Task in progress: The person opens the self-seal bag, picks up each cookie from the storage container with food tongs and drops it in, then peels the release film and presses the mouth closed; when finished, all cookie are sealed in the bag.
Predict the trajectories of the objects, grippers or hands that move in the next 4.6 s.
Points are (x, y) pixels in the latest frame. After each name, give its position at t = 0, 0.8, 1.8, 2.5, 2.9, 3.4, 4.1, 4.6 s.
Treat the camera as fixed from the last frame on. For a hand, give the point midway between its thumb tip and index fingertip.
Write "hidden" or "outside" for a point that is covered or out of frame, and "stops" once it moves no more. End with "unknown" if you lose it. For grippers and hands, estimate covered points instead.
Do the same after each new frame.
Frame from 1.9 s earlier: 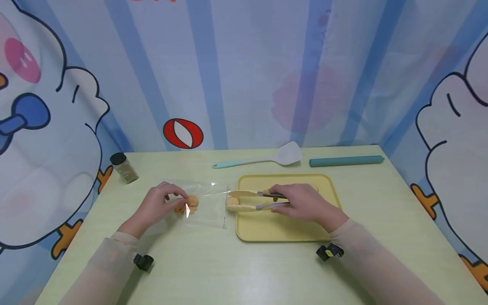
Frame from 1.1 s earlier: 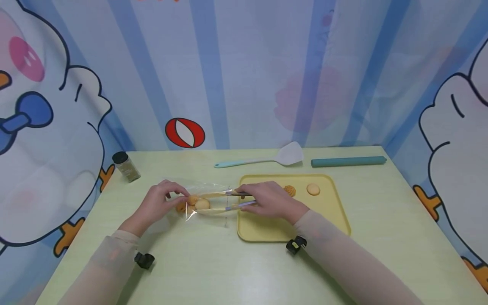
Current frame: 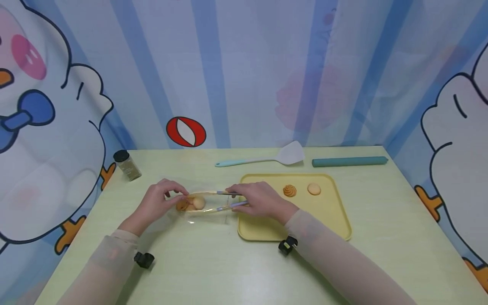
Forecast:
yellow-tipped food tongs: (221, 201) (270, 199) (315, 194) (315, 195) (301, 196) (268, 203) (239, 203) (232, 202)
golden swirl cookie: (290, 191) (290, 191) (290, 191) (286, 190) (270, 192) (237, 202) (210, 205) (203, 204)
right hand: (231, 197) (276, 198) (319, 193) (319, 195) (306, 196) (275, 200) (248, 200) (240, 197)

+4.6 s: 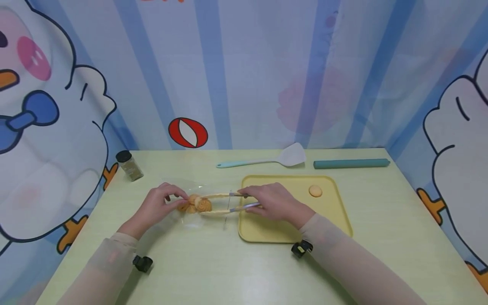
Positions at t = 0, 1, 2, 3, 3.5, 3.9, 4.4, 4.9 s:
yellow-tipped food tongs: (233, 202) (222, 202) (268, 199) (341, 200) (346, 201) (346, 199) (333, 202) (292, 205)
golden swirl cookie: (204, 205) (193, 207) (191, 212) stops
pale round cookie: (315, 191) (315, 191) (315, 191) (315, 191) (315, 191) (315, 191) (302, 195) (259, 199)
right hand: (241, 198) (231, 199) (275, 198) (341, 199) (347, 200) (347, 199) (336, 201) (299, 203)

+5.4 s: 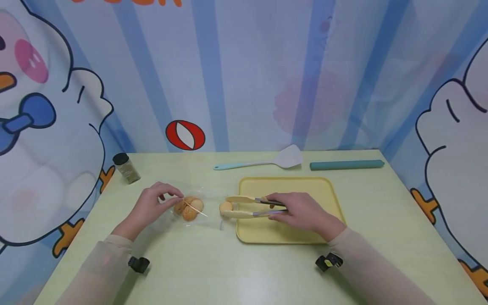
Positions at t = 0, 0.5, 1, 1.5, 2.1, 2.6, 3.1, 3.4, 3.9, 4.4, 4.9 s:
yellow-tipped food tongs: (258, 208) (240, 209) (229, 204) (228, 204) (225, 203) (218, 203) (226, 204) (242, 202) (286, 197) (326, 199) (358, 196)
pale round cookie: (226, 208) (209, 210) (198, 205) (198, 205) (195, 203) (188, 203) stops
right hand: (265, 204) (248, 205) (239, 201) (238, 201) (234, 200) (227, 200) (235, 200) (251, 200) (292, 196) (327, 200) (357, 197)

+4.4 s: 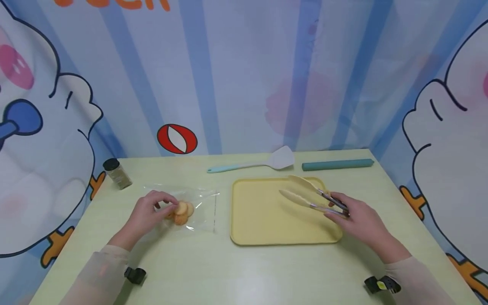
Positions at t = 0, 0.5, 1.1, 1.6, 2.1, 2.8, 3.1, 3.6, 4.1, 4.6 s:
yellow-tipped food tongs: (317, 199) (349, 195) (368, 201) (370, 204) stops
left hand: (183, 201) (181, 202) (183, 201) (183, 200) (183, 202) (184, 201) (183, 202) (188, 198) (201, 192) (206, 194)
right hand: (320, 199) (349, 196) (366, 204) (367, 207) (363, 200) (308, 191) (276, 192) (241, 193) (224, 191) (217, 189)

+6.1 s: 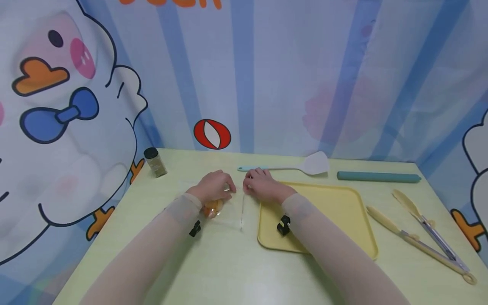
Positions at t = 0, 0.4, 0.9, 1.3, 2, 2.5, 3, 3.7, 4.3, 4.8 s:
thin release film strip: (243, 209) (243, 210) (242, 211) (244, 211) (249, 220) (263, 236) (267, 253) (279, 269) (282, 269) (276, 270)
right hand: (246, 188) (249, 187) (254, 193) (262, 200) (271, 221) (284, 240) (287, 261) (306, 258) (314, 255) (298, 235)

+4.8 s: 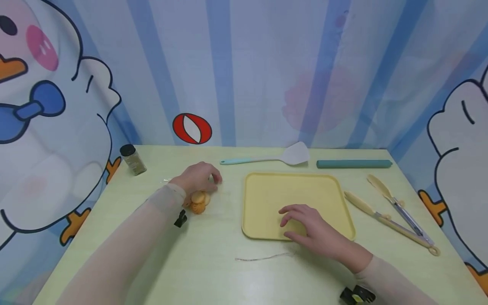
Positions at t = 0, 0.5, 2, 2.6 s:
clear self-seal bag: (204, 200) (202, 199) (192, 200) (190, 200)
golden swirl cookie: (197, 208) (197, 208) (182, 206) (182, 206)
left hand: (221, 183) (222, 176) (187, 171) (181, 173)
right hand: (281, 225) (264, 209) (225, 190) (216, 187)

